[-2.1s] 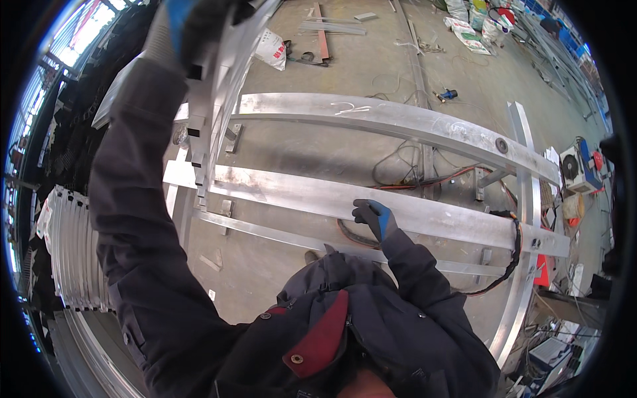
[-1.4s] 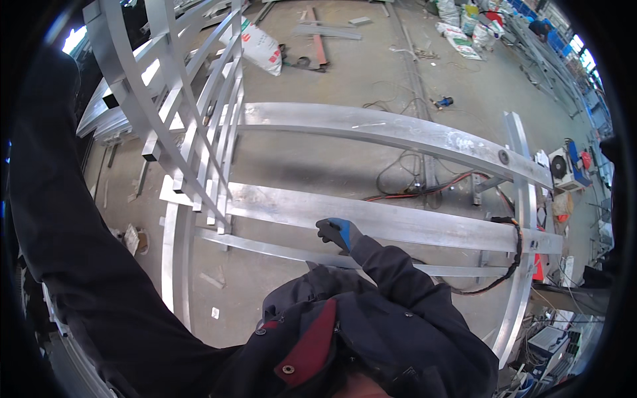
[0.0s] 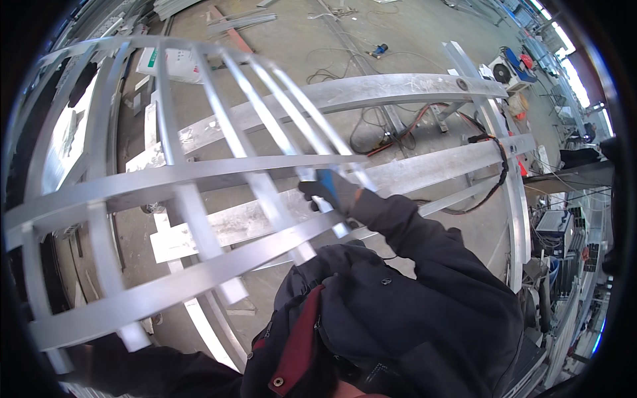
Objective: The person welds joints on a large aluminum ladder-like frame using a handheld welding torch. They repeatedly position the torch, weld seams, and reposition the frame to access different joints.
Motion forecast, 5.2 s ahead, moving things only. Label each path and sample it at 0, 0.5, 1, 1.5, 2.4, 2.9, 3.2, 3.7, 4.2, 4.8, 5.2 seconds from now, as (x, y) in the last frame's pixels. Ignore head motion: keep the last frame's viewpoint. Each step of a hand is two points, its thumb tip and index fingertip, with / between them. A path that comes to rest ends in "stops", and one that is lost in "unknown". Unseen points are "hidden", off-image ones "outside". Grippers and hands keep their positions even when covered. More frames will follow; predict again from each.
aluminum ladder-like frame: (209, 144) (319, 124) (341, 126) (329, 134) (336, 154) (341, 146) stops
left hand: (65, 311)/(58, 302) (177, 236)/(182, 222) (262, 216)/(265, 207) (277, 231)/(278, 218) (295, 248)/(301, 249) (313, 239)/(313, 239) (314, 243)/(301, 240) (426, 216)/(419, 205) (444, 207)/(437, 191) (450, 205)/(439, 193) (450, 205)/(442, 193)
right hand: (300, 186)/(303, 190) (427, 171)/(430, 177) (445, 162)/(446, 164) (438, 166)/(440, 168) (427, 202)/(432, 197) (428, 280)/(427, 283) (437, 269)/(434, 271) (475, 244)/(473, 243) (492, 213)/(488, 213) (477, 127)/(478, 126) (469, 139)/(469, 136)

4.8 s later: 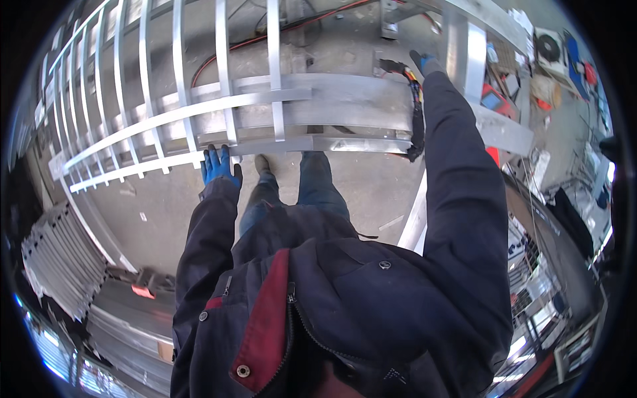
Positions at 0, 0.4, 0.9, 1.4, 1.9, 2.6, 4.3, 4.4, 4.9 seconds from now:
handheld welding torch with cable: (392, 67) (392, 69) (419, 52) (406, 127) (371, 201) (352, 113) (306, 54) stops
left hand: (235, 167)/(223, 145) (234, 166)/(225, 148) (235, 163)/(225, 145) (393, 211)/(407, 190) (374, 249)/(389, 232) (381, 185)/(385, 157) (263, 123)/(255, 100) stops
right hand: (411, 55)/(423, 55) (397, 65)/(405, 63) (433, 79)/(438, 72) (401, 252)/(421, 215) (368, 224)/(376, 197) (372, 140)/(358, 134) (336, 63)/(341, 72) (336, 63)/(341, 70) (334, 63)/(346, 69)

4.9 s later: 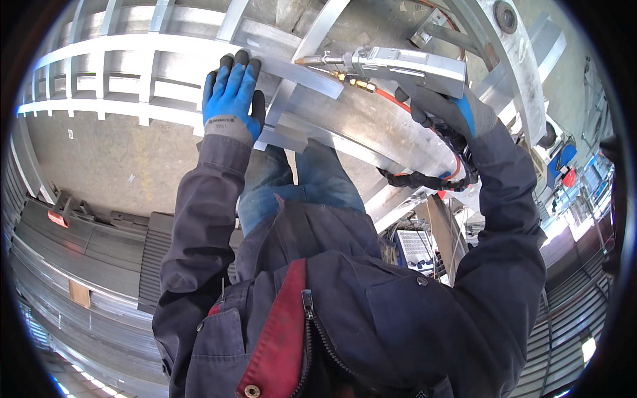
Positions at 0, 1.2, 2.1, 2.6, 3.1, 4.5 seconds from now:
handheld welding torch with cable: (403, 68) (405, 70) (374, 124) (352, 122) (345, 120) (355, 124)
left hand: (253, 93)/(258, 60) (251, 92)/(256, 60) (207, 109)/(175, 97) (213, 114)/(171, 107) stops
right hand: (410, 92)/(410, 101) (410, 98)/(409, 96) (386, 155)/(375, 138) (361, 151)/(358, 141) (354, 147)/(355, 141) (364, 151)/(364, 141)

